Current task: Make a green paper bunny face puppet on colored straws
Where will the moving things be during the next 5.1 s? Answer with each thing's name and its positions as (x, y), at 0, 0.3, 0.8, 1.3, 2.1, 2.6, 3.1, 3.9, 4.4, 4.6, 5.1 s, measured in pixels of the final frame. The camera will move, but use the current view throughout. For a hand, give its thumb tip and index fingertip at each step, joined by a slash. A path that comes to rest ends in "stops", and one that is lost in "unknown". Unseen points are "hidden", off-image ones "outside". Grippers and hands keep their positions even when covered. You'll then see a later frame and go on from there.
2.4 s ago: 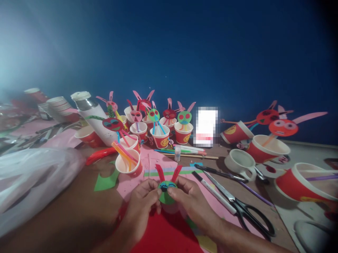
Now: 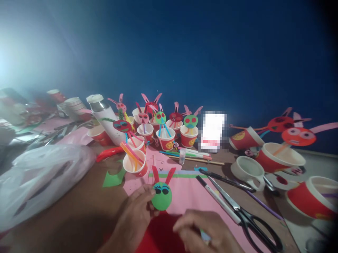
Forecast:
green paper bunny face with red ears: (162, 196) (169, 198) (170, 194) (172, 201) (172, 199) (193, 187) (188, 198) (184, 201) (192, 192) (197, 190) (197, 189)
red paper sheet with cut-outs: (160, 238) (160, 238) (160, 238) (160, 238) (160, 238) (168, 246) (150, 248) (146, 249) outside outside (158, 245)
left hand: (156, 189)/(153, 195) (164, 190)/(158, 194) (169, 198)/(168, 197) (169, 202)/(169, 205) (166, 199)/(165, 199) (163, 249)/(172, 230) (146, 241)/(156, 221) (134, 197)/(146, 191) (125, 199)/(129, 196) (124, 199)/(130, 197) (136, 197)/(138, 195)
right hand: (180, 229)/(174, 242) (179, 194)/(183, 205) (177, 196)/(184, 206) (184, 185)/(180, 184) (178, 203)/(182, 213) (201, 191)/(210, 204) (197, 203)/(203, 212) (193, 202)/(199, 214) (202, 194)/(205, 207) (206, 192)/(207, 203) (205, 191)/(206, 202)

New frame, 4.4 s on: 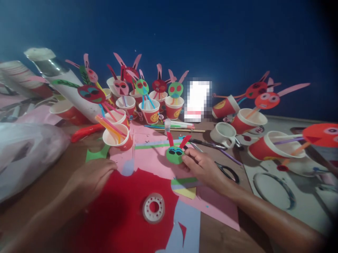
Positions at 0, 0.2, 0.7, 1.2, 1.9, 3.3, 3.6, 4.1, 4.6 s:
green paper bunny face with red ears: (175, 155) (179, 152) (179, 152) (168, 162) (167, 167) stops
red paper sheet with cut-outs: (132, 211) (134, 210) (146, 200) (151, 196) (147, 200) stops
small turquoise paper scrap: (183, 137) (183, 137) (183, 137) (183, 137) (183, 137) (183, 137) (185, 138) (170, 148) (156, 169)
left hand: (110, 172)/(115, 169) (110, 173)/(116, 170) (121, 169)/(124, 167) (131, 167)/(141, 160) (164, 181)/(171, 182) (159, 178)/(167, 180) (157, 178)/(165, 181) (155, 166)/(158, 168) (156, 170)/(154, 172)
right hand: (184, 156)/(186, 166) (187, 154)/(188, 162) (187, 154)/(188, 162) (178, 159)/(182, 169) (187, 132)/(185, 134) (194, 135)/(192, 136) (193, 135)/(192, 138) (179, 143)/(179, 145) (162, 166)/(162, 167)

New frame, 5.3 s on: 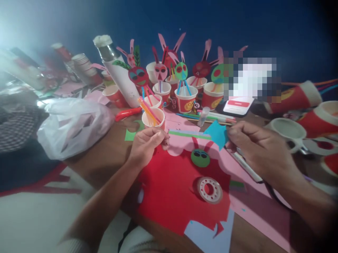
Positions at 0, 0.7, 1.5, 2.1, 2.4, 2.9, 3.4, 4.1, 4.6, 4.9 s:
small turquoise paper scrap: (217, 134) (231, 134) (229, 131) (235, 128) stops
stack of pink, green and blue paper sheets: (191, 145) (191, 145) (191, 145) (191, 145) (191, 145) (191, 145) (191, 145) (191, 145) (204, 141) (202, 141)
left hand: (165, 134)/(168, 140) (139, 135)/(142, 151) (156, 144)/(155, 144) (150, 146)/(149, 147) (153, 146)/(152, 147) unknown
right hand: (228, 129)/(230, 143) (238, 130)/(233, 132) (241, 129)/(239, 136) (256, 155)/(251, 158) (258, 152)/(252, 155) (256, 150)/(252, 155) (258, 151)/(255, 158) (260, 148)/(260, 155) (263, 148)/(265, 154) (261, 148)/(262, 154)

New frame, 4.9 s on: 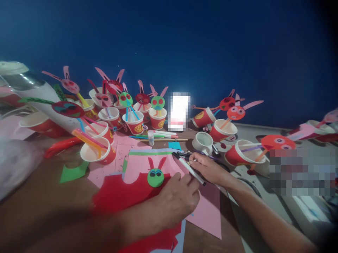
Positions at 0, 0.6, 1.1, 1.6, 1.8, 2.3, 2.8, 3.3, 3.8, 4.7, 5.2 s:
white marker with black cap: (189, 169) (189, 169) (187, 165) (185, 162) (185, 161) (185, 162) (187, 163) (187, 161) (187, 158) (177, 148) (177, 148)
stack of pink, green and blue paper sheets: (151, 164) (154, 163) (154, 163) (149, 164) (150, 164) (153, 163) (155, 162) (155, 161) (159, 162) (156, 167) (163, 167)
yellow paper sheet: hidden hidden (180, 194) (180, 194) (180, 194) (180, 194) (180, 194) (180, 194) (180, 194) (178, 185) (179, 195)
left hand: (192, 196)/(194, 196) (175, 193)/(187, 194) (174, 183)/(187, 183) (172, 187)/(187, 183) (172, 185)/(186, 183) (170, 181)/(184, 181) (169, 182)/(183, 180) (166, 182)/(179, 180) (158, 184)/(171, 181) (153, 196)/(164, 176) (163, 195)/(167, 185)
right hand: (190, 160)/(192, 165) (191, 162)/(192, 166) (192, 165)/(189, 167) (191, 168)/(191, 171) (191, 170)/(192, 174) (191, 169)/(191, 170) (190, 167)/(192, 170) (192, 168)/(195, 172) (193, 167)/(194, 170) (183, 171)/(184, 170) (179, 175)/(176, 174)

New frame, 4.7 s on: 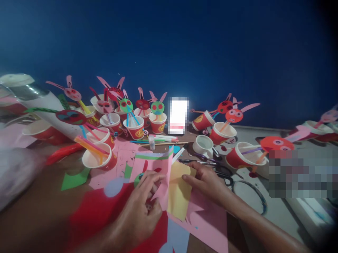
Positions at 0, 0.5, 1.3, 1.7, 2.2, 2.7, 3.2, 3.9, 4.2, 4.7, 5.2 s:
stack of pink, green and blue paper sheets: (157, 172) (165, 171) (158, 178) (156, 181) (146, 181) (143, 182) (142, 177) (146, 173) (138, 171) (146, 168) (171, 166)
yellow paper sheet: (180, 190) (181, 200) (179, 190) (184, 189) (182, 180) (188, 167) (189, 163) (220, 218) (198, 242) (190, 239) (232, 248)
left hand: (155, 201)/(166, 181) (165, 200)/(169, 190) (149, 209)/(176, 187) (142, 203)/(159, 188) (127, 203)/(143, 189) (117, 205)/(130, 190) (122, 196)/(134, 183) (137, 187)/(146, 178) (125, 186)/(136, 178) (133, 187)/(144, 176) (194, 191)/(208, 179)
right hand: (185, 175)/(186, 174) (181, 180)/(177, 178) (183, 180)/(181, 179) (187, 182)/(182, 178) (191, 174)/(186, 173) (199, 160)/(195, 155) (201, 156)/(197, 155) (220, 191)/(217, 196) (190, 233)/(177, 214) (180, 222)/(168, 204) outside

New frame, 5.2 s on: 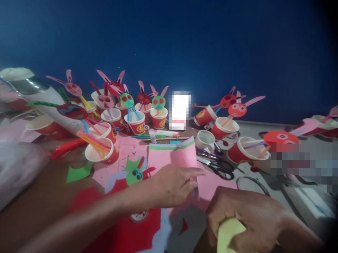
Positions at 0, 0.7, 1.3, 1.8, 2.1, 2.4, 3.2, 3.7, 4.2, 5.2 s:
green paper bunny face with red ears: (135, 177) (135, 177) (135, 177) (135, 177) (135, 177) (135, 177) (135, 177) (135, 181) (136, 184) (157, 170)
yellow paper sheet: (230, 237) (230, 238) (189, 226) (182, 220) (180, 222) (181, 224) (171, 212) (166, 212) (167, 211) (170, 210)
left hand: (195, 184)/(208, 173) (149, 168)/(163, 170) (123, 179)/(130, 177) (127, 188)/(134, 177) (128, 188)/(135, 180) (129, 191)/(135, 181) (130, 179)/(131, 168) (129, 179)/(129, 175) (129, 178)/(129, 180) (152, 165)/(152, 169)
right hand: (233, 249)/(213, 249) (225, 239)/(212, 237) (196, 204)/(178, 195) (188, 200)/(173, 189) (186, 202)/(169, 188) (184, 201)/(169, 190) (177, 195)/(164, 190) (173, 195)/(162, 194) (173, 195)/(163, 196) (177, 203)/(175, 210)

